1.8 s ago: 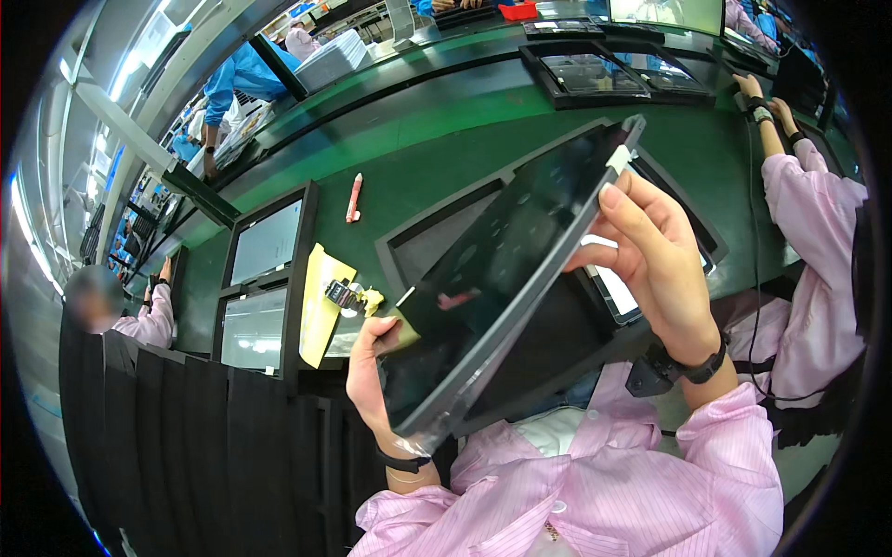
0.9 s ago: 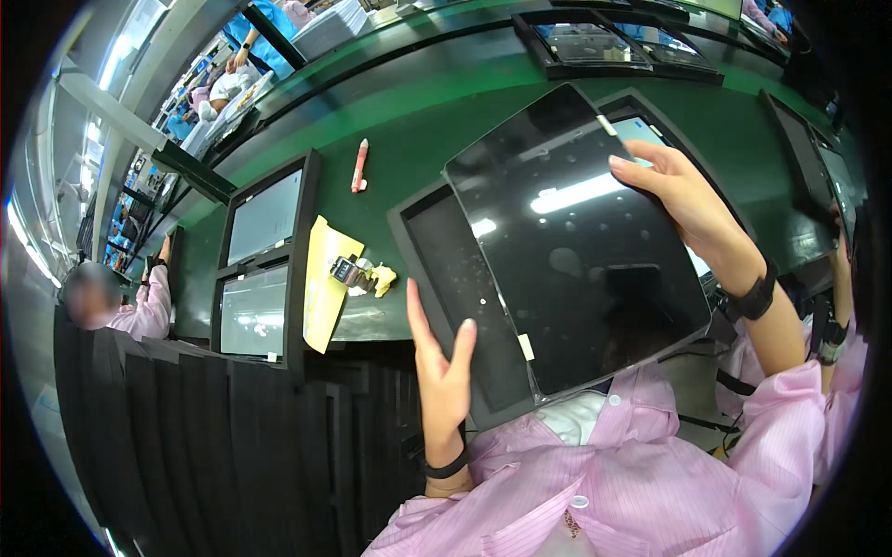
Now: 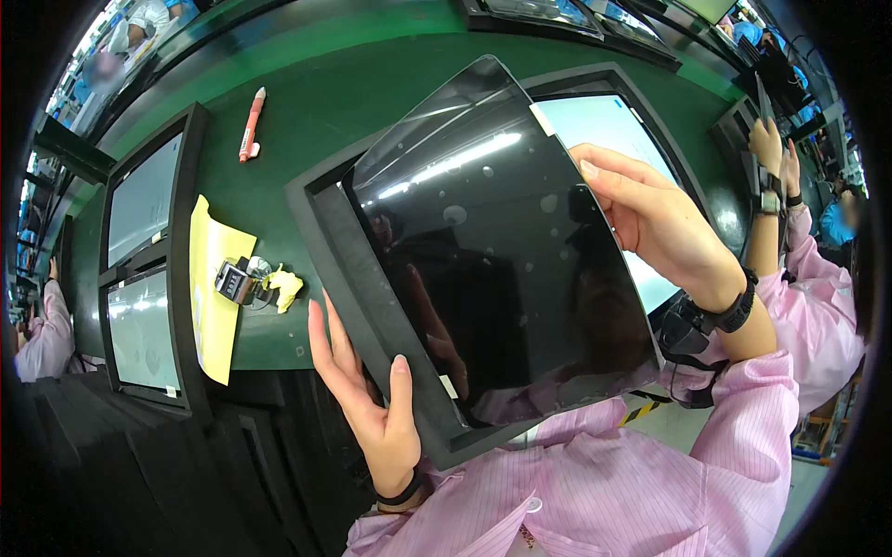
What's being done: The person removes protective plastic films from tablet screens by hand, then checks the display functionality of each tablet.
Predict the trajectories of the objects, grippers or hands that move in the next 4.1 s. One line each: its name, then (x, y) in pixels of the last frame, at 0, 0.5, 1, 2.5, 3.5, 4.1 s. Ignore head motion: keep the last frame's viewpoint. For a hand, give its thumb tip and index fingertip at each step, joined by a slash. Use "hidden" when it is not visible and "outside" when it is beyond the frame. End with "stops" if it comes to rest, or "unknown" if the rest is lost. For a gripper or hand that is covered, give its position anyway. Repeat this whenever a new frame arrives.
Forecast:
dark grey tablet in plastic wrap: (502, 251) (482, 248) (453, 237) stops
dark grey tablet in plastic wrap: (613, 146) (613, 146) (613, 146) (648, 210) (592, 236) (546, 312)
left hand: (400, 361)/(317, 310) (383, 316)/(321, 244) (536, 382)/(547, 321) (645, 423)/(668, 388) (529, 437)/(519, 312) (496, 393)/(464, 331)
right hand: (586, 164)/(552, 171) (546, 209)/(550, 175) (654, 326)/(670, 246) (757, 296)/(717, 234) (703, 272)/(704, 204) (712, 339)/(759, 236)

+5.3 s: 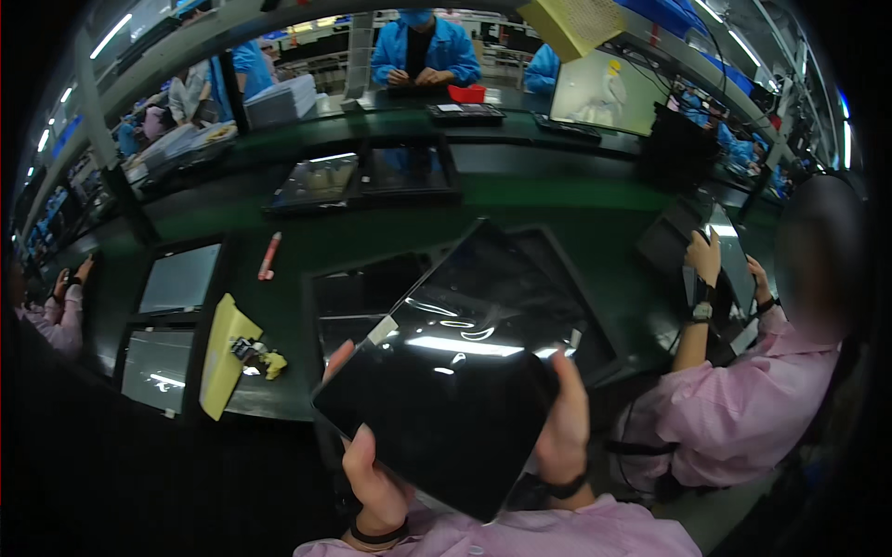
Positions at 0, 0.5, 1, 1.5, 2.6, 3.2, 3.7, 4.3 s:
dark grey tablet in plastic wrap: (453, 373) (458, 370) (459, 376) (471, 375) (462, 376) (456, 377) (477, 392) (447, 464)
left hand: (351, 423)/(352, 348) (365, 445)/(364, 383) (387, 442)/(369, 372) (450, 460)/(390, 375) (381, 477)/(387, 417) (375, 476)/(379, 426) (348, 423)/(381, 397) (291, 444)/(340, 453)
right hand: (574, 350)/(549, 337) (516, 343)/(512, 341) (522, 340)/(518, 341) (534, 338)/(522, 332) (533, 343)/(521, 338) (530, 337)/(517, 336) (533, 361)/(517, 337) (522, 404)/(520, 363)

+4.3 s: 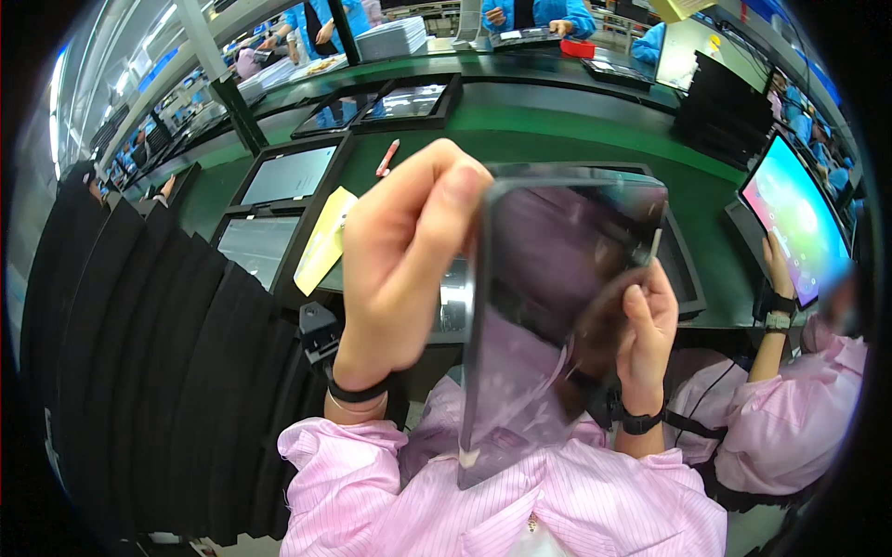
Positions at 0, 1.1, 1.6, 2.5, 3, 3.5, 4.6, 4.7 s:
dark grey tablet in plastic wrap: (551, 306) (670, 346) (646, 346) (628, 345) (674, 349) (605, 331) (476, 177) (467, 181)
clear protective film with white label: (557, 209) (591, 337) (596, 303) (632, 296) (662, 319) (579, 356) (500, 216) (494, 221)
left hand: (458, 176)/(484, 217) (491, 286)/(498, 328) (515, 220)/(515, 258) (554, 180)/(565, 212) (529, 437)/(522, 408) (643, 210)/(661, 273) (250, 83)/(327, 105) (250, 87)/(321, 106)
right hand: (615, 290)/(616, 254) (666, 212)/(665, 282) (683, 182)/(681, 221) (819, 235)/(813, 214) (761, 220)/(720, 237) (736, 190)/(687, 230) (622, 280)/(643, 237) (621, 284)/(641, 247)

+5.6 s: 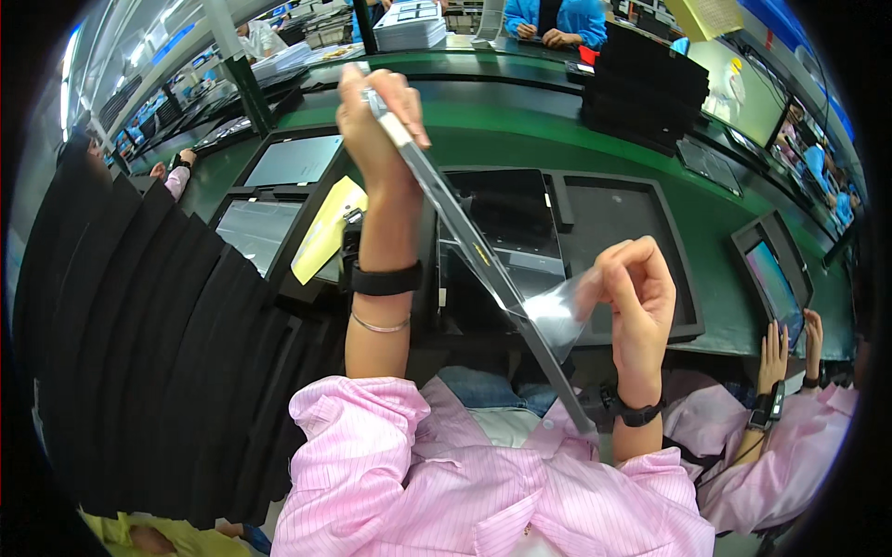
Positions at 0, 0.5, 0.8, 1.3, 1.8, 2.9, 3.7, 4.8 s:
dark grey tablet in plastic wrap: (481, 258) (542, 298) (554, 273) (531, 278) (419, 311) (424, 322) (398, 305) (420, 265)
clear protective film with white label: (546, 309) (568, 232) (570, 220) (555, 217) (452, 236) (450, 240) (399, 300) (411, 249)
left hand: (337, 68)/(391, 117) (441, 48)/(481, 120) (434, 52)/(472, 112) (399, 57)/(438, 106) (341, 148)/(347, 139) (320, 143)/(348, 149) (279, 169)/(302, 163) (342, 270)/(360, 272)
right hand: (616, 263)/(615, 271) (612, 202)/(606, 210) (607, 200)/(603, 207) (615, 198)/(608, 204) (570, 116)/(575, 128) (551, 141)/(543, 139) (499, 498)/(496, 443) (571, 306)/(548, 286)

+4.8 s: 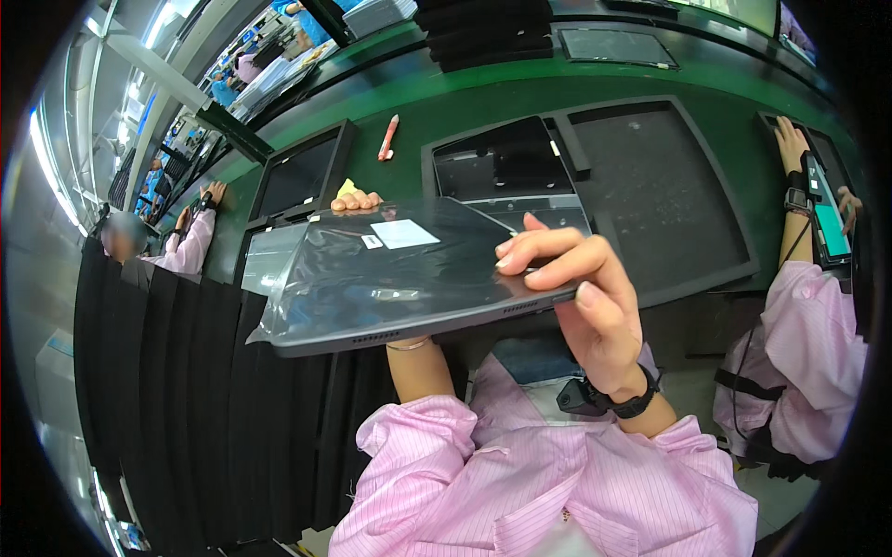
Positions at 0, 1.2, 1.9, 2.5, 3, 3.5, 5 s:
dark grey tablet in plastic wrap: (411, 272) (665, 190) (665, 190) (665, 190) (665, 190) (665, 190) (655, 207)
tablet with pale lit screen: (617, 47) (617, 47) (513, 37) (304, 101) (318, 164) (301, 162) (322, 157)
left hand: (354, 283)/(371, 281) (478, 258)/(479, 253) (471, 261)/(467, 235) (479, 248)/(477, 223) (479, 250)/(475, 222) (478, 249)/(470, 216) (545, 115)/(539, 104)
right hand: (571, 297)/(537, 282) (670, 77)/(692, 76) (577, 67)/(570, 44) (407, 77)/(369, 74) (305, 193)/(304, 190) (334, 160)/(347, 146) (701, 199)/(707, 155)

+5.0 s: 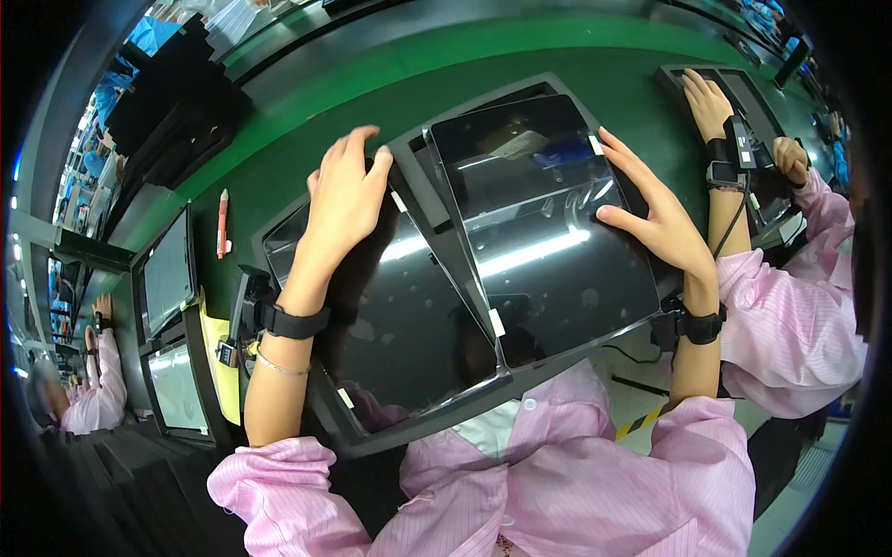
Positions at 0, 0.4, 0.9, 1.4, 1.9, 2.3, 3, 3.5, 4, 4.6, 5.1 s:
dark grey tablet in plastic wrap: (544, 230) (536, 246) (536, 254) (536, 255) (519, 243) stops
left hand: (381, 154)/(373, 135) (512, 119)/(523, 104) (535, 126)/(559, 118) (522, 115)/(550, 105) (260, 353)/(260, 303) (327, 360)/(304, 323) (324, 358)/(285, 315) (318, 354)/(286, 316) (310, 354)/(285, 315) (317, 355)/(282, 316) (311, 358)/(276, 317)
right hand: (603, 216)/(606, 152) (583, 233)/(587, 164) (587, 228)/(595, 167) (587, 220)/(589, 165) (644, 214)/(624, 178) (579, 397)/(553, 326) (373, 167)/(373, 154) (503, 381)/(477, 369) (414, 440)/(380, 424) (288, 242)/(291, 225) (541, 82)/(552, 91)

